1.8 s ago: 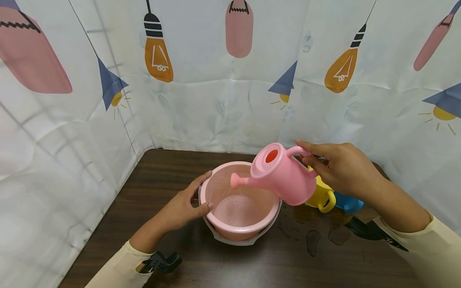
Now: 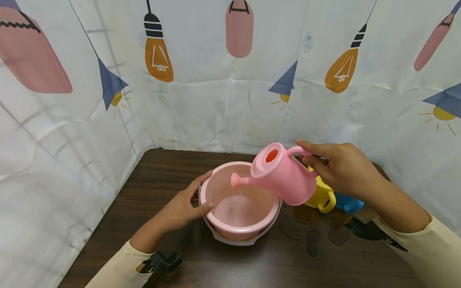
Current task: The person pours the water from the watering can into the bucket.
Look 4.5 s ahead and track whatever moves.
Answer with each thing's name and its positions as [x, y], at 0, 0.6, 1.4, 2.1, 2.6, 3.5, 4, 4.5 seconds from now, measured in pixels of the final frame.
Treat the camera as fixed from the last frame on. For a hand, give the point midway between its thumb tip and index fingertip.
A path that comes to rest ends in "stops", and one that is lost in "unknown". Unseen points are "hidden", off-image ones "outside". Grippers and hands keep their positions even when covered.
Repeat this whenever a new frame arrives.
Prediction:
pink watering can: [284, 174] [283, 174] [282, 174] [281, 174] [280, 174] [278, 175] [276, 176] [274, 176]
right hand: [295, 153] [294, 153] [293, 152] [290, 152] [286, 151] [281, 152] [277, 153] [273, 152]

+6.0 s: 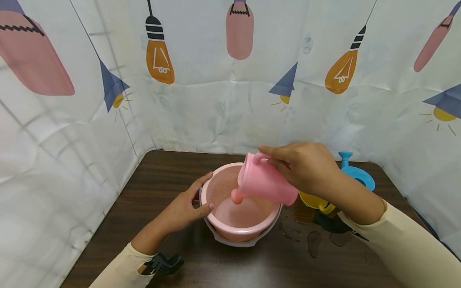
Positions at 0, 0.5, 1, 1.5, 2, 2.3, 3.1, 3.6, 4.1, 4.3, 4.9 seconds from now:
pink watering can: [267, 180] [266, 181] [263, 182] [262, 183] [264, 181] [266, 181] [278, 180] [287, 180] [294, 184] [298, 185] [302, 185]
right hand: [258, 156] [254, 159] [250, 159] [247, 160] [252, 158] [255, 158] [278, 159] [300, 164] [317, 177] [325, 184] [326, 194]

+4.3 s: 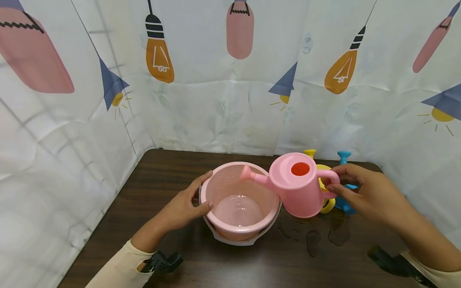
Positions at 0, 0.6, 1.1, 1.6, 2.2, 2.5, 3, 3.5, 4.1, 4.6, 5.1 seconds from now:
pink watering can: [297, 185] [301, 184] [296, 178] [290, 179] stops
right hand: [324, 183] [325, 194] [308, 194] [296, 195] [289, 196] [290, 196] [291, 198] [303, 196] [324, 196] [327, 201] [324, 204]

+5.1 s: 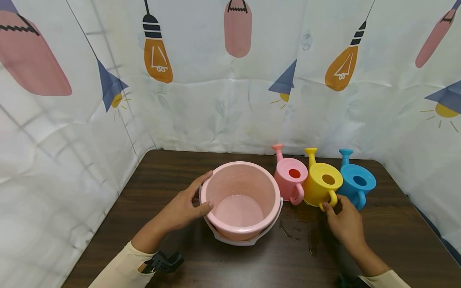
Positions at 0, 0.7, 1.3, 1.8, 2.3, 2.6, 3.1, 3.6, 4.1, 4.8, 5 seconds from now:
yellow watering can: [323, 185] [322, 185] [328, 178] [338, 173] [342, 168] [340, 168] [329, 173] [320, 175] [310, 176] [301, 175] [299, 174]
right hand: [326, 203] [332, 203] [344, 195] [359, 188] [369, 180] [370, 177] [360, 175] [349, 174] [341, 172] [331, 166] [327, 166]

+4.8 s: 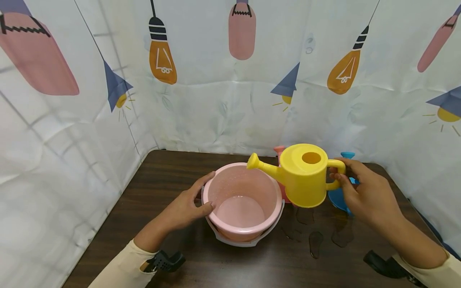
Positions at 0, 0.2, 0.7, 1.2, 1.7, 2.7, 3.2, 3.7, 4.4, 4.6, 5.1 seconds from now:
yellow watering can: [304, 175] [302, 174] [297, 174] [294, 175] [292, 175] [289, 174] stops
right hand: [333, 168] [329, 168] [321, 166] [316, 164] [311, 162] [304, 158] stops

